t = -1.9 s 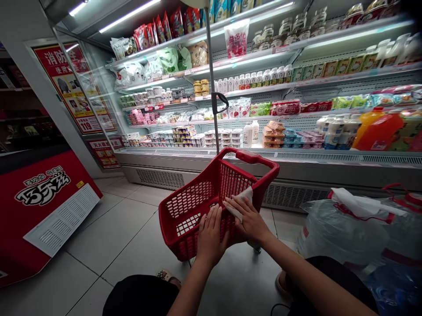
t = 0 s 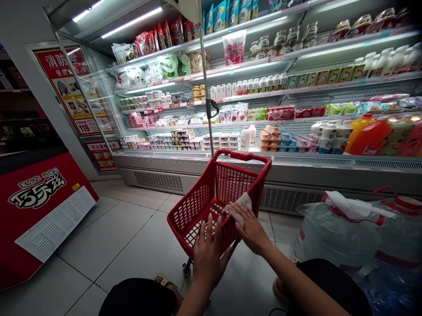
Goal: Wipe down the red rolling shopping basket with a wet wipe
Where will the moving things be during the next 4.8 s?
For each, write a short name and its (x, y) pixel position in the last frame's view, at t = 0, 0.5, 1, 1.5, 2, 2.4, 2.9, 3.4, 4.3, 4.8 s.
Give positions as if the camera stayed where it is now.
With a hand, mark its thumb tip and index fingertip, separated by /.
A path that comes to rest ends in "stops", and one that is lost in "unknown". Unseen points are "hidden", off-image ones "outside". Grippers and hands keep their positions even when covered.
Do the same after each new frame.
white wet wipe: (240, 207) (242, 212) (232, 232) (240, 214) (240, 226) (249, 211) (243, 229) (258, 218) (266, 224) (241, 230)
left hand: (225, 244)/(220, 220) (221, 254)/(219, 221) (223, 249)/(220, 221) (233, 260)/(232, 227) (228, 254)/(219, 219) (219, 248)/(225, 226) (228, 256)/(229, 229) (238, 247)/(236, 220) (226, 229)/(227, 209) (224, 230)/(229, 210)
right hand: (235, 223)/(227, 207) (243, 226)/(233, 211) (229, 251)/(214, 234) (234, 220)/(228, 209) (230, 256)/(219, 239) (250, 234)/(245, 216) (234, 242)/(227, 225) (251, 228)/(249, 213) (247, 236)/(248, 217) (244, 240)/(242, 216)

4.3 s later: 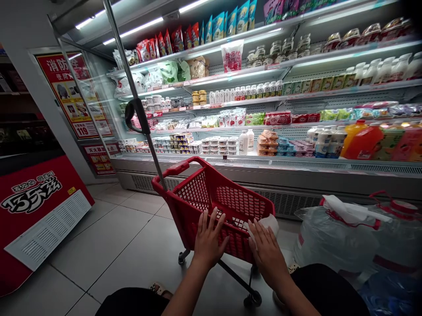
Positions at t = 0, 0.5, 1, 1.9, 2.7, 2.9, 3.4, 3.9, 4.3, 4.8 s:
white wet wipe: (265, 228) (241, 235) (236, 235) (249, 234) (239, 220) (242, 225) (233, 219) (286, 204) (251, 230) (253, 225)
left hand: (225, 234)/(226, 214) (223, 235)/(228, 214) (227, 236)/(228, 216) (235, 236)/(232, 215) (231, 232)/(229, 211) (229, 233)/(228, 212) (230, 235)/(227, 213) (234, 239)/(230, 215) (237, 239)/(234, 215) (211, 225)/(211, 206)
right hand: (247, 241)/(247, 221) (243, 245)/(242, 221) (239, 231)/(234, 216) (252, 239)/(253, 218) (237, 228)/(231, 212) (248, 232)/(240, 216) (232, 225)/(227, 209) (291, 201)/(287, 190) (240, 231)/(237, 213) (255, 234)/(249, 216)

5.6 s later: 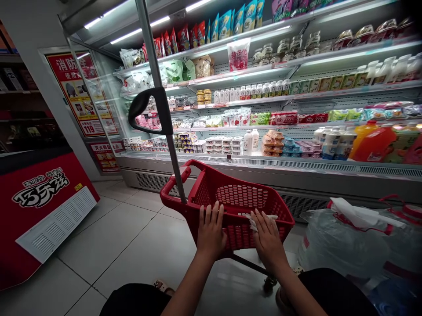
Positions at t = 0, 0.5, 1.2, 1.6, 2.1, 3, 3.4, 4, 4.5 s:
white wet wipe: (260, 221) (245, 219) (236, 217) (216, 211) (257, 219) (246, 227) (256, 221) (251, 223) (274, 225)
left hand: (224, 229)/(224, 206) (211, 225)/(217, 207) (209, 228)/(213, 201) (213, 221)/(214, 200) (219, 229)/(225, 208) (221, 226)/(227, 207) (215, 227)/(224, 208) (216, 230)/(225, 209) (219, 231)/(225, 210)
right hand: (254, 231)/(248, 212) (246, 230)/(238, 211) (237, 228)/(228, 210) (216, 223)/(207, 204) (253, 227)/(247, 209) (241, 232)/(232, 213) (261, 231)/(250, 213) (252, 232)/(242, 214) (271, 230)/(263, 213)

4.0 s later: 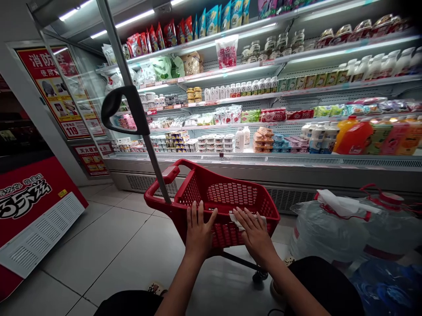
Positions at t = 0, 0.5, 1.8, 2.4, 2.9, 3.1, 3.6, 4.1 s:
red rolling shopping basket: (212, 209) (211, 209) (197, 207) stops
white wet wipe: (244, 220) (265, 221) (247, 222) (238, 242) (245, 217) (239, 231) (250, 220) (234, 246)
left hand: (210, 230)/(218, 208) (213, 231)/(218, 209) (220, 236)/(218, 218) (218, 235)/(212, 213) (223, 231)/(214, 213) (223, 232)/(212, 212) (215, 234)/(211, 214) (209, 235)/(206, 212)
right hand: (245, 230)/(235, 212) (263, 226)/(255, 210) (253, 229)/(241, 217) (245, 259)/(230, 239) (253, 223)/(242, 211) (247, 245)/(234, 227) (256, 226)/(244, 211) (242, 261)/(226, 240)

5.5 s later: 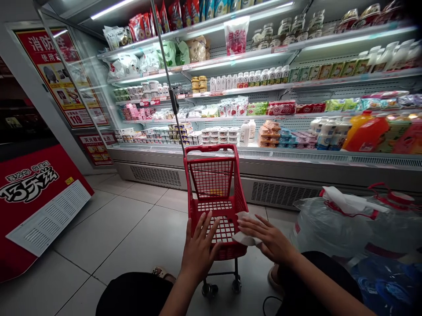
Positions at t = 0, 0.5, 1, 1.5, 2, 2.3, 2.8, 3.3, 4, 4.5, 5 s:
red rolling shopping basket: (215, 200) (214, 202) (209, 204) (209, 201) (212, 200) (210, 200) (216, 199) (220, 198) (223, 200) (221, 199) (220, 199)
white wet wipe: (245, 230) (237, 208) (225, 221) (209, 237) (228, 200) (227, 203) (204, 222) (234, 200) (251, 192) (260, 181) (225, 207)
left hand: (218, 239)/(220, 219) (205, 232)/(205, 213) (201, 236)/(200, 215) (192, 230)/(194, 211) (198, 228)/(197, 210) (216, 233)/(216, 213) (199, 235)/(200, 215) (200, 231)/(199, 210) (218, 229)/(212, 207) unknown
right hand: (260, 241)/(239, 227) (243, 218)/(231, 209) (232, 226)/(218, 214) (223, 254)/(204, 243) (234, 213)/(223, 199) (234, 217)/(222, 203) (206, 239)/(196, 229) (234, 211)/(225, 197) (253, 200)/(246, 186) (265, 190)/(259, 176) (227, 216)/(219, 200)

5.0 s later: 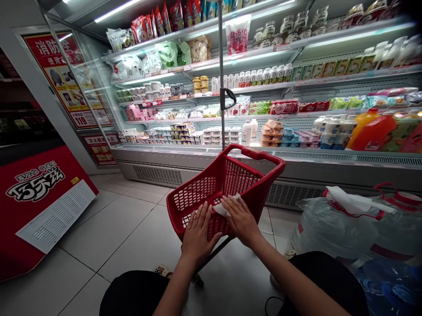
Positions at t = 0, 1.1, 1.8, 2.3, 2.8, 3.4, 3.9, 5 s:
red rolling shopping basket: (220, 198) (220, 199) (216, 198) (217, 195) (221, 193) (222, 190) (224, 189) (221, 193)
white wet wipe: (226, 206) (244, 194) (227, 210) (214, 216) (233, 202) (241, 219) (227, 227) (244, 228)
left hand: (219, 231)/(212, 207) (223, 235)/(214, 209) (225, 239)/(218, 212) (215, 235)/(206, 210) (209, 226)/(209, 208) (218, 229)/(217, 210) (215, 235)/(216, 213) (226, 239)/(227, 215)
right hand: (228, 215)/(220, 200) (250, 201)/(242, 187) (233, 214)/(224, 200) (221, 223)/(213, 207) (241, 213)/(234, 199) (246, 236)/(237, 218) (226, 237)/(217, 218) (253, 239)/(239, 222)

